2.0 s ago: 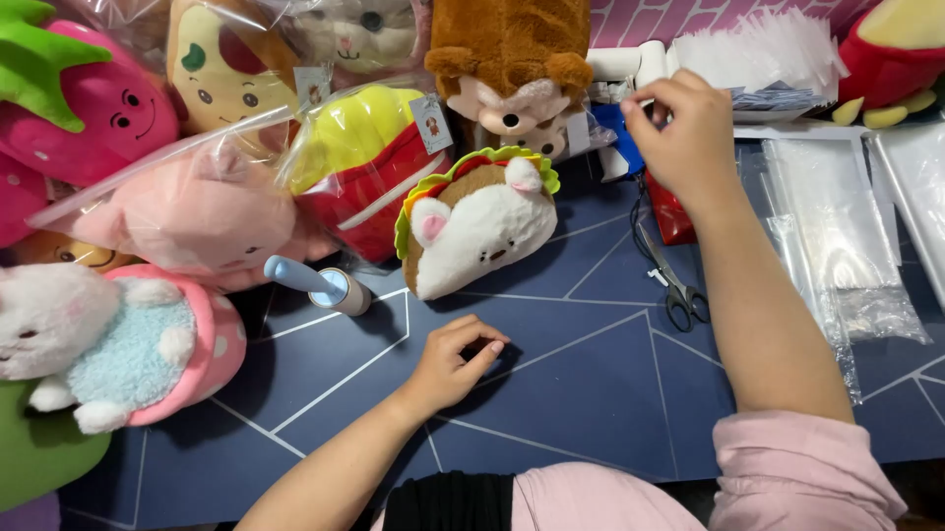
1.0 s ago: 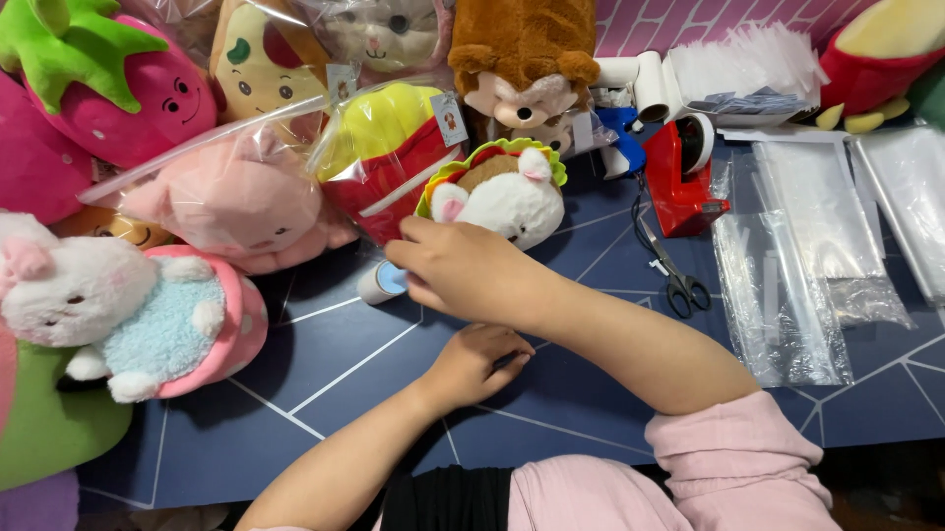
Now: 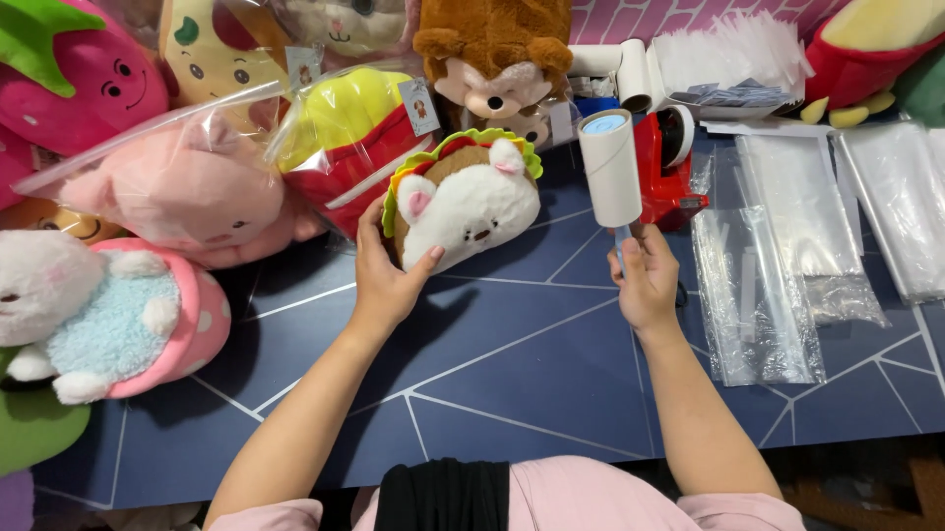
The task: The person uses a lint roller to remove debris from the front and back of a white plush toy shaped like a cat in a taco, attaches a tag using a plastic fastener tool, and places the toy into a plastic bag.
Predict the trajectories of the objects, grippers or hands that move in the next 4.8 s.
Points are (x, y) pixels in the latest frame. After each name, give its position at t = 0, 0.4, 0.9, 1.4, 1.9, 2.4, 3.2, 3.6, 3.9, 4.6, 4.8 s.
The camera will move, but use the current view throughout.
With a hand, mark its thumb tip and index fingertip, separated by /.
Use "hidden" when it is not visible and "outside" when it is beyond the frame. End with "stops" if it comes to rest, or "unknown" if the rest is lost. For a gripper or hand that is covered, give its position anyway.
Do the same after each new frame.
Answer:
white cat taco plush: (464, 201) (490, 253) (483, 255) (482, 270) (484, 261) (481, 265) (475, 268) (473, 268) (468, 275) (476, 265) (476, 261)
lint roller with light blue handle: (613, 184) (600, 196) (494, 325) (507, 250) (463, 338) (451, 341) (544, 270) (540, 267) (540, 246) (483, 329) (487, 327)
left hand: (440, 244)/(383, 195) (437, 254)/(435, 222) (410, 235)/(433, 227) (414, 235)/(436, 233) (417, 232)/(437, 229) (418, 231)/(437, 223) (416, 232)/(435, 222) (412, 229)/(433, 222) (412, 232)/(433, 230) (407, 230)/(427, 226) (407, 229)/(428, 225)
right hand: (632, 232)/(609, 230) (623, 237)/(608, 240) (542, 328)/(540, 311) (550, 281)/(553, 263) (509, 349)/(513, 332) (499, 356)/(499, 339) (581, 296)/(554, 313) (564, 319)/(562, 295) (564, 296)/(564, 278) (528, 352)/(521, 334) (539, 351)/(529, 330)

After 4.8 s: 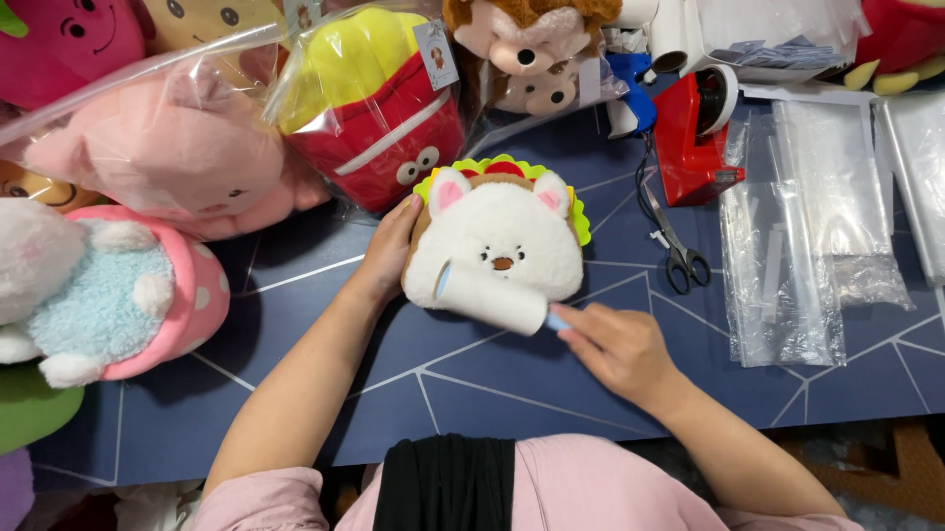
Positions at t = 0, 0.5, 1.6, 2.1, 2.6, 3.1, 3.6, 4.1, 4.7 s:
white cat taco plush: (498, 233) (496, 230) (490, 227) (473, 228) (491, 224) (495, 229) (496, 232) (495, 228) (497, 235)
lint roller with light blue handle: (505, 302) (488, 307) (503, 307) (546, 261) (546, 219) (511, 252) (463, 331) (453, 329) (514, 249)
left hand: (421, 196)/(443, 191) (418, 193)/(440, 187) (411, 192)/(429, 184) (399, 191)/(415, 187) (407, 197)/(432, 192) (410, 193)/(439, 192) (415, 190)/(441, 191) stops
right hand: (565, 332)/(554, 309) (545, 335)/(537, 315) (554, 328)/(547, 309) (584, 302)/(579, 288) (586, 274)/(581, 254) (566, 301)/(558, 278) (529, 356)/(510, 336) (514, 353)/(495, 335) (560, 296)/(555, 278)

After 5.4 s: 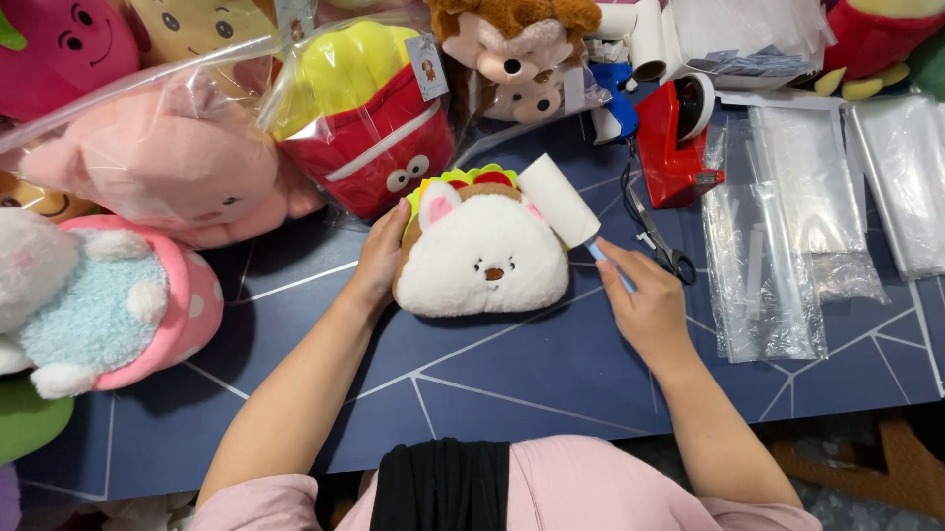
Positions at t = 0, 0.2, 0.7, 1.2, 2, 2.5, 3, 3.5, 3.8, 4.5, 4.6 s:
white cat taco plush: (481, 246) (487, 245) (481, 252) (488, 243) (481, 236) (487, 199) (481, 211) (484, 211) (489, 210) stops
lint roller with light blue handle: (569, 212) (593, 186) (494, 193) (561, 195) (557, 184) (490, 250) (535, 232) (557, 187) (655, 170) (605, 177) (604, 178)
left hand: (409, 199)/(433, 201) (411, 201)/(434, 207) (408, 201)/(430, 211) (398, 237)/(423, 243) (405, 241)/(436, 220) (407, 209)/(427, 195) (402, 205)/(426, 202) (407, 207)/(425, 202) (409, 204)/(425, 193) (415, 198)/(431, 198) (415, 197)/(434, 198)
right hand: (599, 263)/(593, 244) (629, 239)/(622, 222) (553, 234)/(543, 217) (613, 250)/(606, 229) (601, 243)/(596, 222) (531, 282)/(531, 269) (574, 256)/(572, 265) (587, 229)/(584, 242) (648, 220)/(619, 229) (611, 229)/(588, 233) (608, 232)/(590, 232)

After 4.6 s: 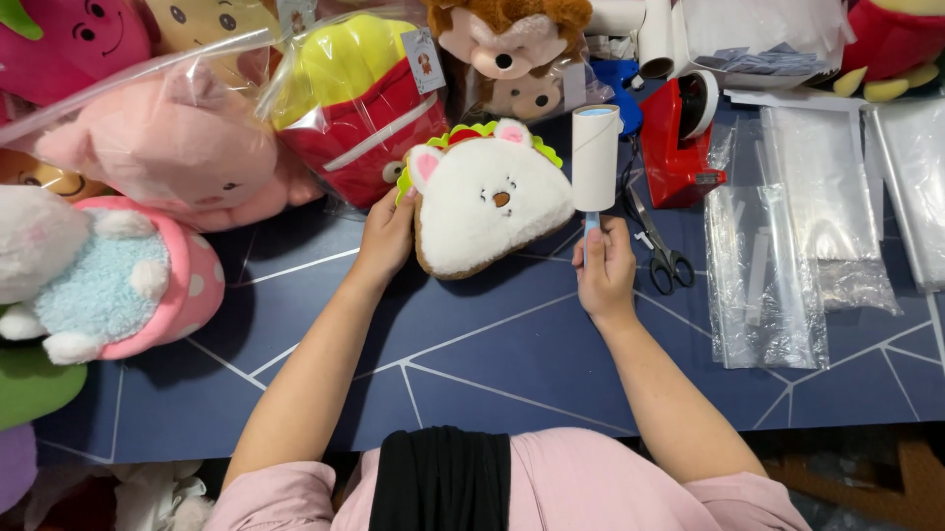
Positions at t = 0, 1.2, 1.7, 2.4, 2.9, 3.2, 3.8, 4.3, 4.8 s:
white cat taco plush: (486, 201) (491, 209) (485, 216) (477, 215) (476, 227) (458, 219) (478, 234) (478, 230) (513, 233)
lint roller with light blue handle: (595, 174) (530, 230) (549, 224) (571, 176) (559, 181) (618, 180) (615, 185) (606, 190) (632, 183)
left hand: (409, 188)/(429, 190) (417, 193)/(430, 181) (405, 197)/(427, 202) (387, 194)/(411, 211) (391, 205)/(415, 223) (388, 214)/(410, 221) (438, 248)/(436, 251) (447, 226)/(464, 220) (498, 230)/(488, 218)
right hand: (597, 228)/(581, 228) (551, 281)/(563, 277) (577, 284)/(574, 272) (600, 232)/(597, 214) (581, 240)/(583, 223) (634, 243)/(617, 246) (630, 243)/(609, 244) (623, 246)/(604, 245) (640, 241)/(617, 239)

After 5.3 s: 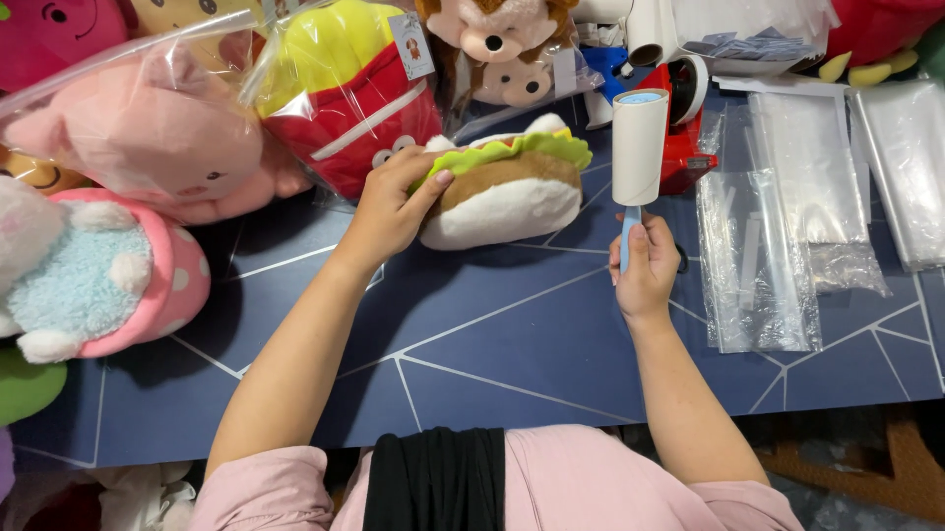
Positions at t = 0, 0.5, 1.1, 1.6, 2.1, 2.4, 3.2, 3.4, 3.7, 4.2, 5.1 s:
white cat taco plush: (502, 187) (483, 221) (480, 219) (471, 236) (469, 233) (469, 227) (468, 232) (469, 228) stops
lint roller with light blue handle: (636, 165) (611, 169) (450, 316) (512, 191) (462, 224) (423, 293) (532, 217) (499, 265) (540, 243) (496, 311) (452, 320)
left hand: (449, 168)/(461, 156) (416, 173)/(432, 172) (417, 176)/(435, 170) (418, 177)/(435, 174) (413, 173)/(432, 167) (417, 165)/(438, 159) (420, 172)/(438, 169) stops
right hand: (641, 223)/(618, 220) (625, 233)/(632, 208) (511, 337)/(492, 317) (563, 247)/(552, 224) (530, 274)/(513, 252) (490, 319)/(468, 301) (578, 268)/(569, 244) (549, 307)/(539, 286) (583, 290)/(577, 271) (548, 340)/(535, 323) (512, 342)/(498, 325)

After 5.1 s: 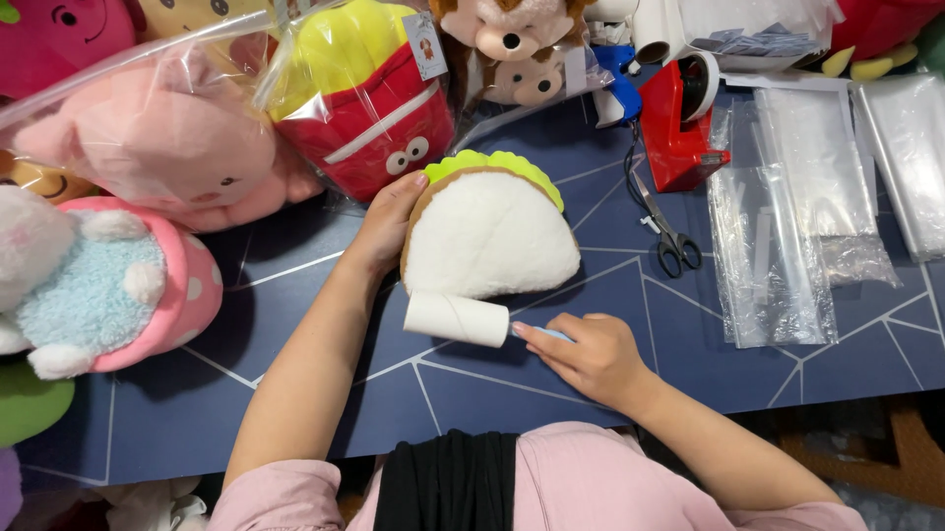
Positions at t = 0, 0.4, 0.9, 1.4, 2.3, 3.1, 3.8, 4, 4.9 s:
lint roller with light blue handle: (472, 323) (499, 241) (440, 312) (451, 258) (533, 210) (572, 209) (583, 233) (603, 229) (482, 303)
right hand: (534, 344)/(520, 327) (559, 284)/(546, 259) (509, 332)/(485, 316) (531, 293)/(508, 270) (581, 258)/(574, 235) (603, 259)/(604, 248) (610, 282)/(611, 277) (629, 282)/(624, 278) (528, 334)/(528, 317)

